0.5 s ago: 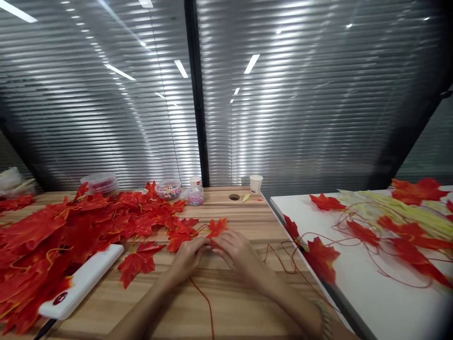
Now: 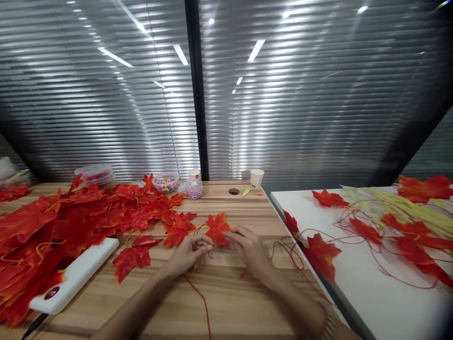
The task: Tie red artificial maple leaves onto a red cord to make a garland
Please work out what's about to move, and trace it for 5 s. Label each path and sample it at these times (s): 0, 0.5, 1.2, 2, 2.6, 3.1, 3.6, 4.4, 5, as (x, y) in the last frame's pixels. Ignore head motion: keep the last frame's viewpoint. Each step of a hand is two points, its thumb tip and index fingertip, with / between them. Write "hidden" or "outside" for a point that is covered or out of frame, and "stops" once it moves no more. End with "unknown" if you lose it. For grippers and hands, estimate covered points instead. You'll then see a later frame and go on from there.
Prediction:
red cord: (220, 246) (220, 239) (218, 226) (217, 212) (215, 210) (215, 212) (216, 218) (216, 228) (216, 232)
left hand: (213, 246)/(214, 247) (209, 243)/(208, 245) (206, 234)/(205, 236) (196, 224)/(197, 225) (195, 223)/(195, 224) (197, 224)/(199, 227) (200, 226)/(200, 230) (203, 230)/(205, 232) (205, 233)/(206, 234)
right hand: (230, 237)/(223, 236) (231, 239)/(226, 232) (232, 237)/(227, 235) (237, 234)/(231, 225) (239, 233)/(231, 225) (237, 233)/(229, 227) (235, 235)/(228, 230) (232, 238)/(224, 235) (231, 240)/(223, 238)

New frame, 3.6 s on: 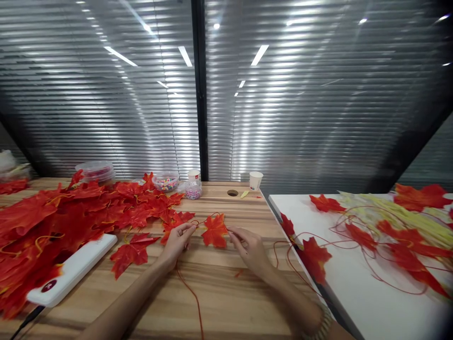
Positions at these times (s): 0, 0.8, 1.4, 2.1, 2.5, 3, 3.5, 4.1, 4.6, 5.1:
red cord: (214, 218) (213, 228) (213, 232) (214, 235) (214, 236) (214, 238) (214, 242) (214, 245) stops
left hand: (198, 225)/(198, 230) (201, 230)/(203, 232) (203, 233)/(204, 234) (204, 236)/(206, 239) (205, 237)/(207, 239) (206, 239)/(208, 243) (207, 241)/(211, 245) (207, 244)/(213, 249) (207, 247)/(213, 249) (207, 248)/(214, 249)
right hand: (232, 236)/(225, 231) (229, 239)/(222, 236) (228, 241)/(221, 238) (227, 243)/(220, 240) (226, 244)/(219, 241) (225, 245)/(218, 243) (224, 247)/(217, 249) (224, 248)/(219, 255) stops

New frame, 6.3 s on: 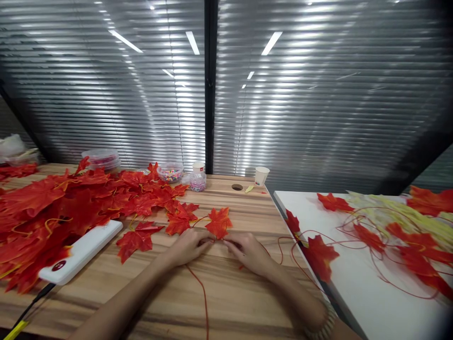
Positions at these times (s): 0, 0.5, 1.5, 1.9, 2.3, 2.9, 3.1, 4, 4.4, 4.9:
red cord: (219, 239) (219, 240) (219, 221) (218, 206) (219, 212) (217, 220) (217, 225) (216, 230) (217, 234) (217, 238)
left hand: (211, 243)/(219, 242) (211, 244)/(219, 242) (210, 230)/(210, 235) (205, 220)/(204, 225) (207, 224)/(207, 227) (205, 222)/(206, 227) (207, 225)/(209, 231) (207, 226)/(208, 231) (210, 229)/(210, 236) (213, 235)/(213, 242)
right hand: (227, 242)/(222, 248) (227, 243)/(221, 248) (233, 234)/(228, 234) (234, 234)/(228, 232) (232, 235)/(227, 233) (229, 238)/(224, 236) (228, 239)/(223, 237) (229, 240)/(223, 243) (228, 243)/(225, 246) (227, 245)/(223, 249)

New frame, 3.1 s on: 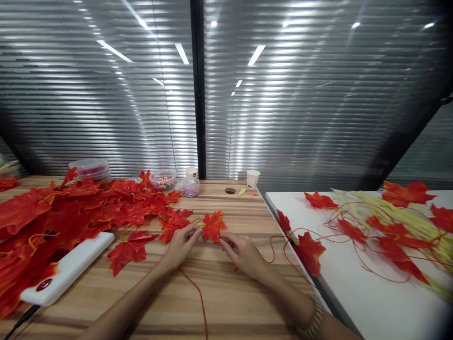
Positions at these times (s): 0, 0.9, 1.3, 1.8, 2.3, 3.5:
red cord: (211, 229) (211, 234) (211, 237) (211, 242) stops
left hand: (201, 230)/(203, 236) (201, 230)/(203, 236) (204, 234)/(205, 241) (207, 239)/(207, 247) (207, 242)/(207, 250) (207, 248)/(212, 248)
right hand: (222, 242)/(217, 240) (223, 243)/(217, 246) (222, 246)/(219, 250) (221, 248)/(217, 252) (221, 248)/(217, 254) (221, 249)/(221, 256)

